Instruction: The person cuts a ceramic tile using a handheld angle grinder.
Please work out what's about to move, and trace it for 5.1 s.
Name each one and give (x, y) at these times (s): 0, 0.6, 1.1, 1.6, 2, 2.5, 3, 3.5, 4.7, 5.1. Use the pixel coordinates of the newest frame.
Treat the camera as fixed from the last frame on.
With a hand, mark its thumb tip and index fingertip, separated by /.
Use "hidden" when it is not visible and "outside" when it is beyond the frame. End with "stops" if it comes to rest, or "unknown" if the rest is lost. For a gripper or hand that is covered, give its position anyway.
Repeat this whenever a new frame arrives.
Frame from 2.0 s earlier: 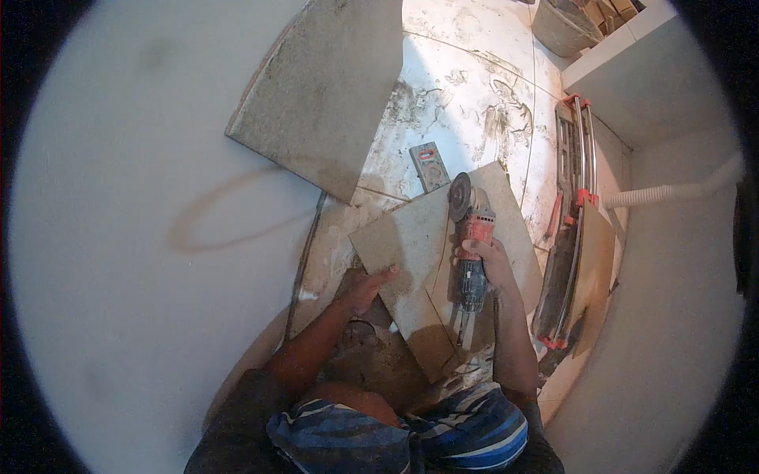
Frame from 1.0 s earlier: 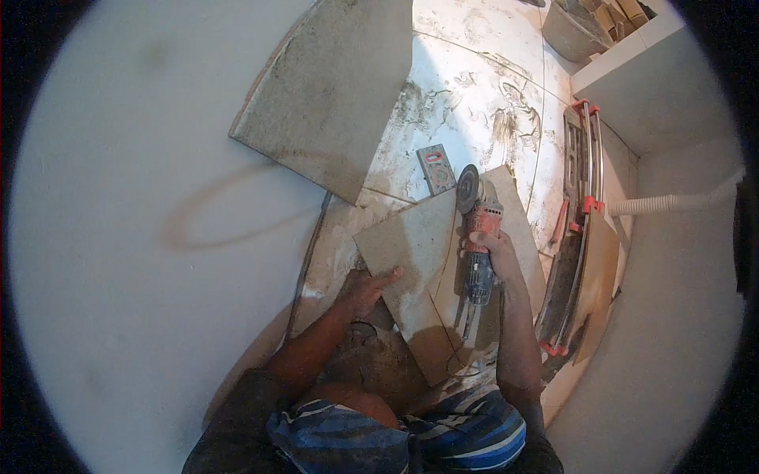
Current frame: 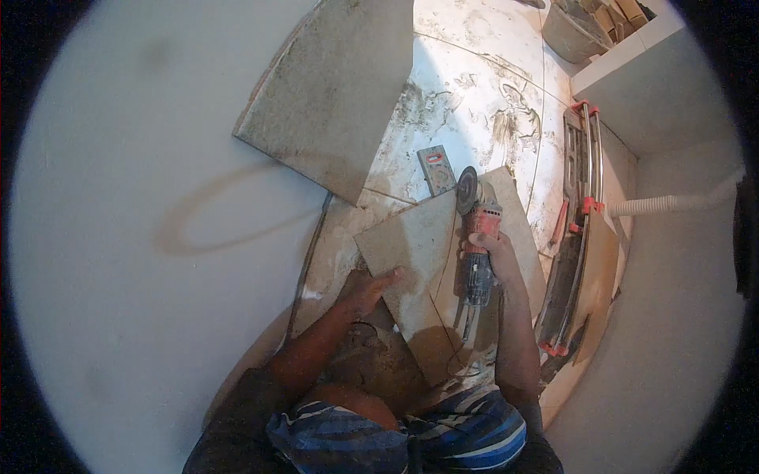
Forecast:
red and black angle grinder: (482, 231) (503, 265) (533, 343) (513, 388) (499, 384) (527, 371) (519, 370) (506, 355) (503, 351) (503, 348)
L-shaped beige ceramic tile: (413, 268) (408, 269) (414, 278) (473, 302) (477, 301) (471, 295) (466, 293) stops
left hand: (405, 271)/(398, 263) (392, 271)/(393, 263) (396, 261)/(405, 249) (486, 265)/(485, 260) (492, 267)/(489, 255) (464, 277)/(459, 260) (456, 276)/(458, 267) (450, 278)/(457, 270) (446, 278)/(444, 270) (447, 284)/(448, 276)
right hand: (474, 238)/(469, 233) (505, 273)/(494, 260) (531, 364)/(522, 335) (505, 408)/(501, 391) (486, 408)/(483, 388) (514, 386)/(518, 370) (510, 383)/(512, 363) (495, 366)/(500, 340) (491, 359)/(496, 344) (489, 357)/(492, 337)

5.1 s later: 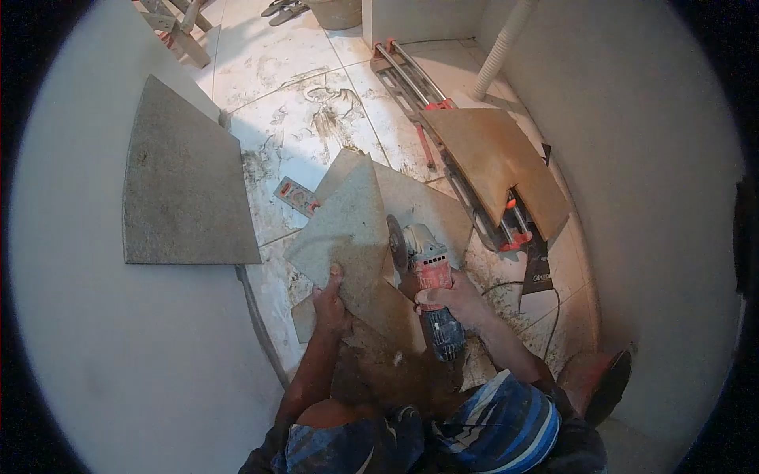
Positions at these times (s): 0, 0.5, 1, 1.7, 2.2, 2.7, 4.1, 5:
red and black angle grinder: (433, 280) (433, 276) (433, 273) (433, 268) (433, 265) (436, 261) (464, 295) (454, 296)
L-shaped beige ceramic tile: (362, 263) (363, 262) (364, 263) (366, 263) (367, 265) (370, 265) (325, 243) (327, 270)
left hand: (337, 267)/(344, 262) (337, 269)/(346, 263) (342, 269)/(348, 261) (342, 274)/(345, 267) (347, 277)/(344, 265) (347, 279)/(348, 269) (321, 219)/(315, 222) (307, 272)/(297, 269)
right hand: (422, 297)/(418, 278) (422, 293)/(418, 273) (422, 290)/(422, 279) (421, 283)/(419, 273) (423, 280)/(420, 272) (425, 275)/(427, 272) (469, 312)/(457, 301) (466, 311)/(454, 305)

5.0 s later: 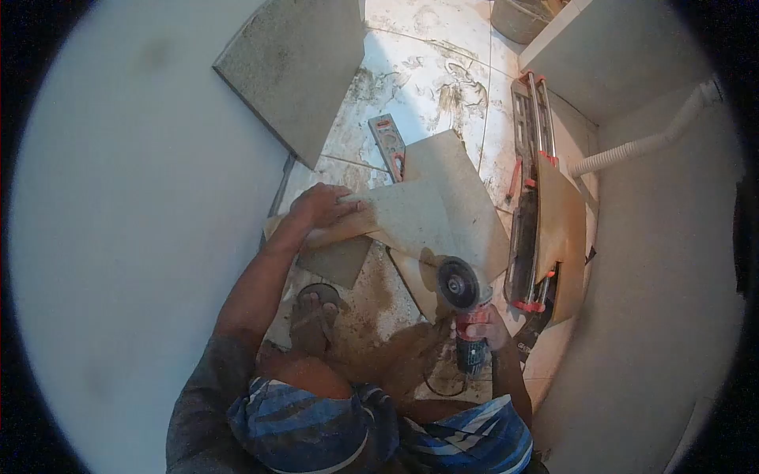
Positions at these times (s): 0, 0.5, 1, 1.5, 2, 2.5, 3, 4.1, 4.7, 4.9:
red and black angle grinder: (468, 313) (444, 313) (439, 300) (438, 300) (438, 301) (439, 301) (436, 299) (435, 298) (435, 295) (436, 291)
left hand: (359, 206)/(348, 196) (371, 208)/(362, 201) (371, 207)/(364, 200) (372, 210)/(361, 202) (373, 206)/(360, 203) (374, 205)/(360, 203) (373, 204)/(362, 203) (378, 203)/(367, 202) stops
right hand: (471, 330)/(461, 319) (441, 328)/(437, 319) (435, 316)/(431, 301) (434, 317)/(429, 300) (434, 318)/(430, 304) (434, 318)/(432, 305) (432, 316)/(432, 306) (429, 314)/(428, 299) (428, 308)/(428, 298) (429, 305)/(429, 295)

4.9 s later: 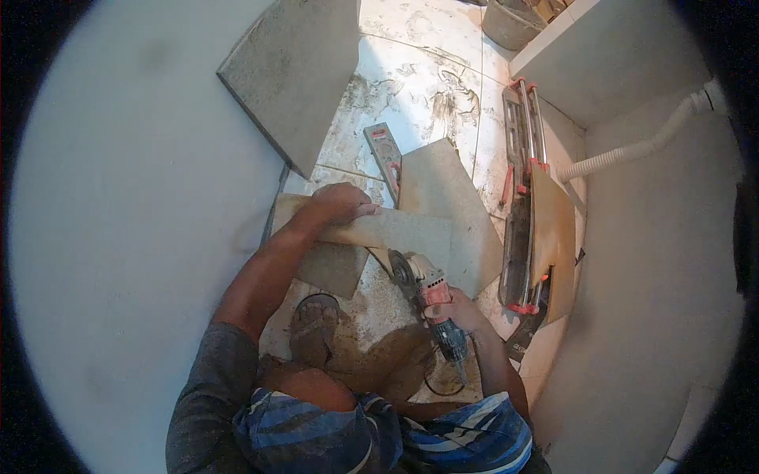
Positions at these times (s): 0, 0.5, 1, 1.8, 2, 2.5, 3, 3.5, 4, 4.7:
red and black angle grinder: (434, 297) (433, 294) (433, 293) (431, 291) (434, 293) (432, 333) (417, 332) (412, 330) stops
L-shaped beige ceramic tile: (381, 229) (382, 228) (381, 228) (381, 227) (381, 227) (378, 244) (377, 251) stops
left hand: (376, 212)/(364, 212) (378, 212)/(365, 213) (379, 212)/(365, 212) (379, 211)/(365, 212) (378, 213)/(364, 211) (365, 233)/(349, 233) (351, 254)/(336, 260) stops
right hand: (428, 312)/(427, 301) (427, 310)/(423, 295) (427, 307)/(422, 291) (426, 305)/(424, 295) (430, 308)/(428, 299) (429, 348)/(423, 339) (409, 347)/(410, 344) (403, 345)/(401, 332) (401, 340)/(401, 327) (402, 338)/(402, 322)

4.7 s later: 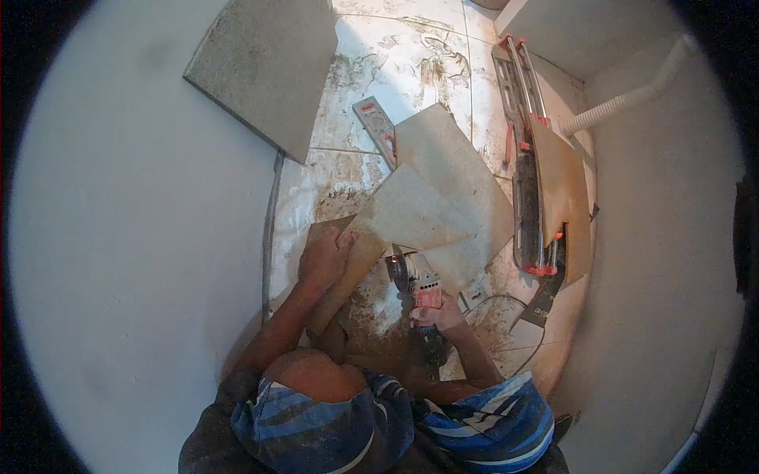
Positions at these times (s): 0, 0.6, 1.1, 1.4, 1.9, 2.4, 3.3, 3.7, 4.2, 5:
red and black angle grinder: (426, 300) (429, 302) (442, 306) (449, 307) (449, 284) (440, 276) (445, 287) stops
L-shaped beige ceramic tile: (381, 225) (380, 225) (382, 234) (391, 231) (374, 202) (379, 204) (378, 209) (376, 212) (376, 218) (379, 219)
left hand: (352, 234)/(338, 239) (353, 233)/(337, 243) (368, 246)/(368, 245) (380, 238)/(382, 241) (366, 226)/(370, 221) (372, 229)/(372, 223) (362, 214)/(369, 211) (363, 218)/(370, 217) (366, 224)/(371, 222) (369, 226)/(375, 225)
right hand: (415, 312)/(415, 295) (421, 317)/(420, 304) (436, 323)/(430, 312) (444, 324)/(437, 319) (443, 304)/(441, 293) (431, 293)/(428, 278) (437, 309)/(433, 276) (438, 312)/(435, 283) stops

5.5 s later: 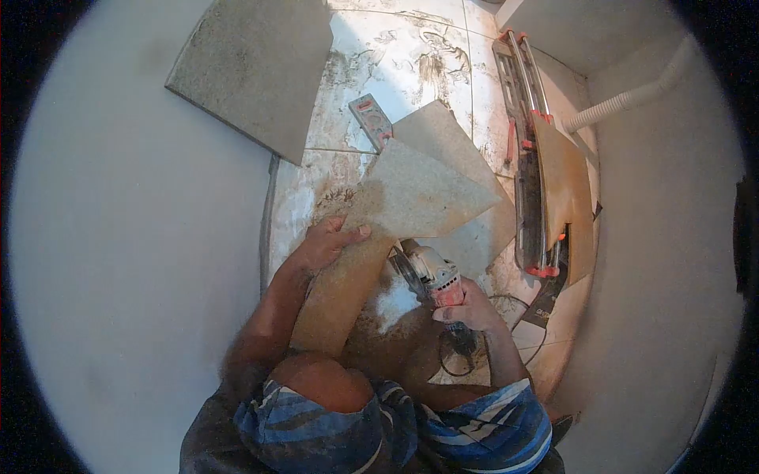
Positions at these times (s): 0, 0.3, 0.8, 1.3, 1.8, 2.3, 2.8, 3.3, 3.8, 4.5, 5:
L-shaped beige ceramic tile: (377, 222) (375, 221) (370, 216) (372, 217) (368, 204) (370, 203) (371, 204) (371, 206) (375, 203) (378, 209) (378, 212)
right hand: (436, 318)/(433, 292) (436, 317)/(435, 291) (439, 323)/(437, 297) (432, 321)/(433, 297) (431, 319)/(433, 299) (427, 310)/(430, 292) (428, 307)/(428, 285) (428, 303)/(428, 290) (429, 299)/(430, 284) (433, 308)/(431, 283) (432, 311)/(433, 292)

